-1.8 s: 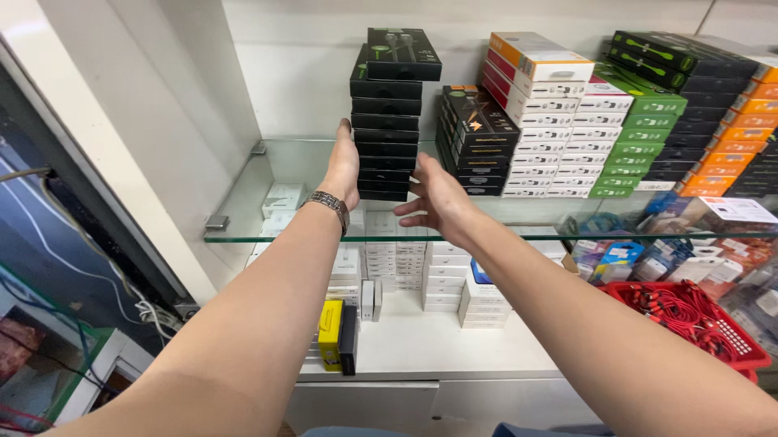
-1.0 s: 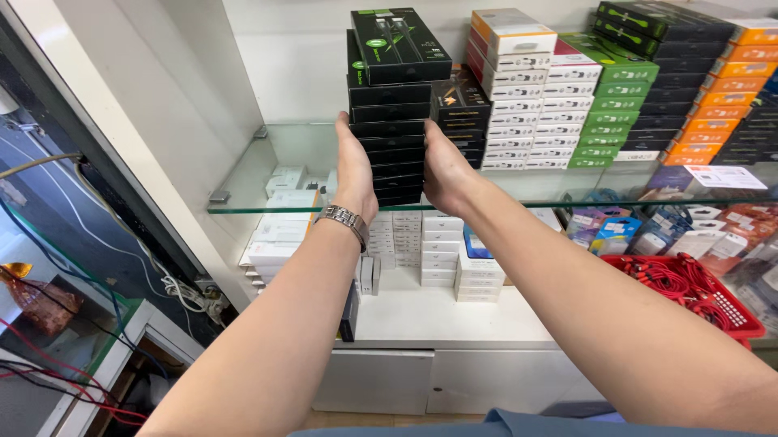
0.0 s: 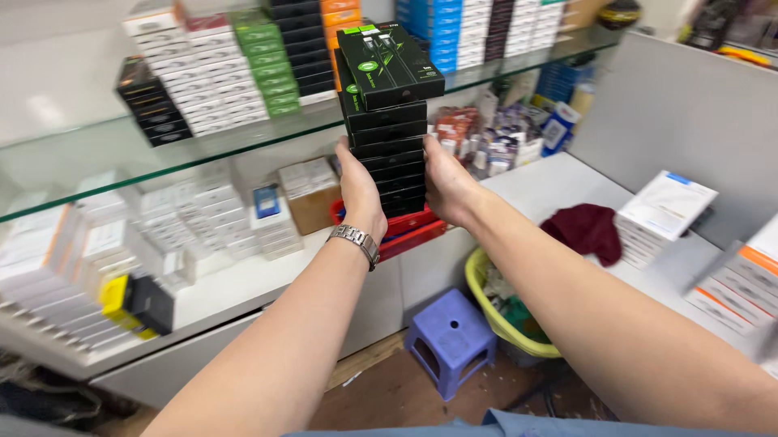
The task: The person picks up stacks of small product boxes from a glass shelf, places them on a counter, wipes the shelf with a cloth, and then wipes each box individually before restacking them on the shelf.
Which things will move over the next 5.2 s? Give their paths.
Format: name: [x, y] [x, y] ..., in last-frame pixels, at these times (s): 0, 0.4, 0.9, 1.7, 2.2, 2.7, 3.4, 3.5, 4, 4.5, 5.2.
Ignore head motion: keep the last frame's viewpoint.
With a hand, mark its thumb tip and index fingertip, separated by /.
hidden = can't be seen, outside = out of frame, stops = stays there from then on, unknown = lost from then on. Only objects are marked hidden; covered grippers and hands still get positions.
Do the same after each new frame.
stack of black and green cable boxes: [388, 121] [569, 115] [608, 122] [590, 159] [596, 168] stops
maroon cloth: [583, 232] [583, 232] [583, 232] [583, 232] [571, 235] outside outside outside outside outside outside
left hand: [339, 139]/[372, 136] [518, 117]/[550, 126] [567, 116]/[585, 134] [542, 167]/[544, 184] [565, 197]/[566, 218] [758, 258]/[748, 283] outside outside outside outside outside
right hand: [421, 132]/[386, 147] [596, 136]/[562, 140] [620, 145]/[597, 144] [591, 191]/[603, 198] [585, 228]/[599, 223] outside outside outside outside outside outside

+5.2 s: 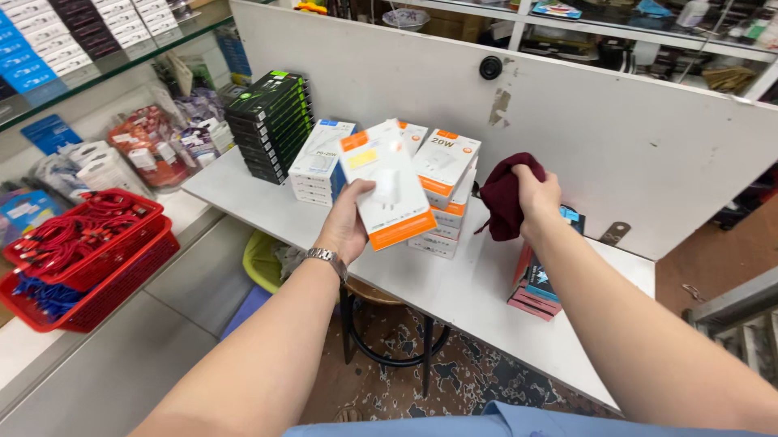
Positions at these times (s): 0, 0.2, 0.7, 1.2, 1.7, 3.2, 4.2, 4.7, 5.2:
maroon cloth: [507, 194] [500, 206] [490, 217] [480, 202] [439, 186] [457, 191] [485, 228] [482, 213] [497, 177]
white and orange 20W charger box: [385, 185] [348, 233] [358, 231] [327, 231] stops
white and orange 20W charger box: [445, 164] [445, 164] [445, 164] [453, 161] [406, 154] [346, 161] [361, 247] stops
white and orange 20W charger box: [447, 209] [447, 209] [447, 209] [447, 209] [447, 209] [447, 209] [443, 181] [475, 170] [454, 137]
left hand: [372, 182]/[378, 175] [344, 228]/[336, 231] [357, 208]/[330, 208] [442, 164]/[444, 168] [411, 143]/[437, 149] [351, 151]/[357, 146] [429, 187]/[419, 199] [470, 168]/[463, 182] [447, 136]/[451, 153]
right hand: [518, 164]/[531, 169] [528, 177]/[526, 180] [513, 191]/[516, 195] [491, 169]/[504, 172] [435, 196]/[454, 158] [468, 153]/[449, 162] [494, 196]/[489, 206] [480, 196]/[492, 183] [519, 140]/[485, 141]

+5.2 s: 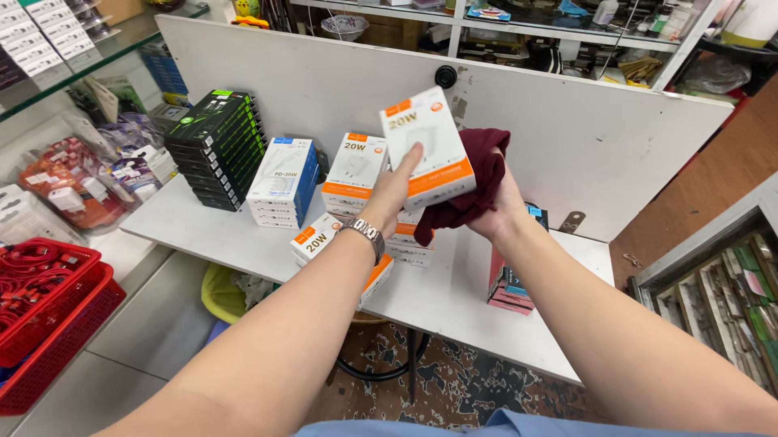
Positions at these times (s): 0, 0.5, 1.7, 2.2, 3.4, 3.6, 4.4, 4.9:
maroon cloth: [472, 182] [423, 202] [472, 229] [455, 245] [447, 181] [470, 217] [459, 223] [452, 234]
white and orange 20W charger box: [427, 148] [363, 175] [334, 239] stops
white and orange 20W charger box: [411, 233] [411, 233] [411, 233] [433, 193] [398, 176] [377, 183] [342, 232] [321, 222]
white and orange 20W charger box: [412, 250] [412, 250] [412, 250] [412, 250] [412, 250] [412, 250] [412, 250] [412, 213]
left hand: [416, 146]/[420, 161] [359, 162]/[382, 172] [350, 232]/[298, 222] [414, 207]/[402, 213] [401, 200]/[395, 172] [379, 191]/[370, 173] [341, 211]/[286, 196] [415, 205]/[408, 211]
right hand: [489, 143]/[454, 147] [441, 153]/[439, 154] [496, 185]/[464, 193] [465, 204]/[452, 216] [440, 154]/[450, 139] [466, 180]/[464, 185] [474, 182]/[456, 193] [463, 201]/[450, 212]

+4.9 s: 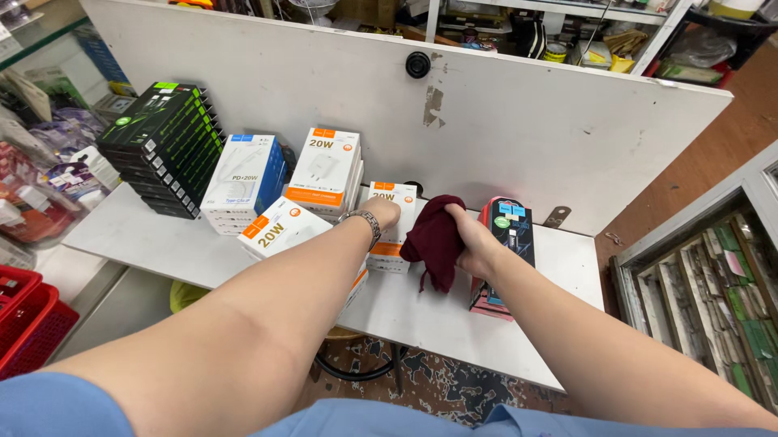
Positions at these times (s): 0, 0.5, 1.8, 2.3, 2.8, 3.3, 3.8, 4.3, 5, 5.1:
maroon cloth: [435, 240] [442, 227] [490, 201] [429, 218] [434, 235] [445, 235] [439, 245] [436, 238] [471, 233] [481, 222]
white and orange 20W charger box: [390, 218] [412, 188] [426, 196] [361, 172] [294, 221] [290, 230] stops
white and orange 20W charger box: [387, 263] [387, 263] [387, 263] [387, 263] [387, 263] [387, 263] [398, 221] [408, 202] [414, 170] [413, 191]
left hand: [395, 205]/[388, 211] [409, 187]/[414, 194] [416, 181]/[414, 152] [347, 155]/[347, 163] [282, 209]/[248, 231] [378, 184]/[351, 146] [403, 221]/[361, 227] [407, 203]/[384, 210] [418, 167]/[409, 166] [415, 186]/[406, 177]
right hand: [446, 205]/[432, 215] [443, 193]/[438, 198] [500, 152]/[470, 157] [430, 195]/[446, 163] [434, 192]/[447, 184] [445, 193]/[444, 195] [443, 209]/[434, 224] [435, 204]/[428, 213] [468, 198]/[476, 186] [487, 179]/[485, 170]

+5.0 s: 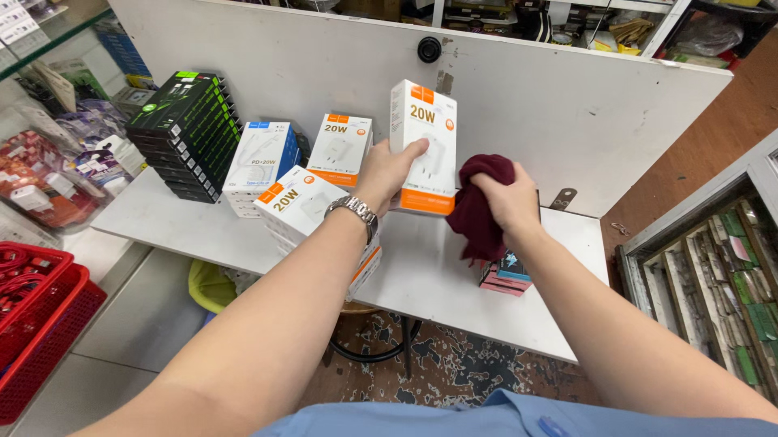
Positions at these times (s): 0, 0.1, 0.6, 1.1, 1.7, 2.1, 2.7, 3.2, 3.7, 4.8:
maroon cloth: [479, 206] [489, 195] [482, 197] [438, 220] [451, 228] [439, 223] [438, 256] [438, 256] [438, 256] hidden
white and orange 20W charger box: [304, 208] [304, 208] [304, 208] [304, 208] [304, 208] [304, 208] [346, 225] [335, 224] [324, 219] outside
white and orange 20W charger box: [424, 148] [422, 169] [411, 215] [374, 156] [385, 167] [306, 204] [324, 205] [312, 204] [283, 197] hidden
left hand: [428, 145]/[419, 146] [426, 162]/[416, 155] [426, 203]/[420, 168] [379, 134]/[360, 127] [375, 147]/[354, 155] [306, 186]/[265, 207] [302, 203]/[307, 229] [302, 204]/[320, 207] [280, 200]/[300, 195] unknown
right hand: [476, 174]/[484, 163] [494, 154]/[492, 147] [487, 146]/[477, 148] [445, 178]/[436, 171] [465, 178]/[465, 172] [443, 175]/[448, 175] [365, 181]/[361, 197] [349, 189]/[349, 203] [330, 179]/[331, 187] outside

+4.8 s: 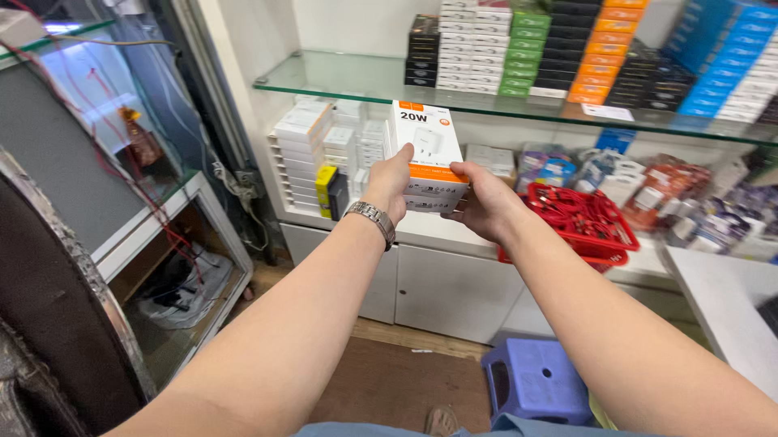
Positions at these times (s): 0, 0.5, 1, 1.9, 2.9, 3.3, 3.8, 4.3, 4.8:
white and orange 20W charger box: [429, 200] [349, 125] [304, 73] [275, 63] [292, 60] [292, 60] [292, 60] hidden hidden
white and orange 20W charger box: [427, 148] [345, 75] [303, 38] [280, 39] [294, 36] [294, 36] [294, 36] hidden hidden
left hand: [409, 145]/[407, 155] [325, 75]/[329, 93] [271, 33]/[269, 57] [276, 47]/[257, 72] [335, 63]/[333, 61] [402, 89]/[404, 86] [494, 140]/[502, 139] [716, 243]/[730, 247] outside
right hand: [454, 166]/[441, 172] [365, 91]/[359, 99] [311, 43]/[315, 51] [286, 45]/[286, 55] [349, 60]/[348, 64] [417, 86]/[413, 89] [518, 137]/[515, 138] [771, 260]/[749, 258] outside

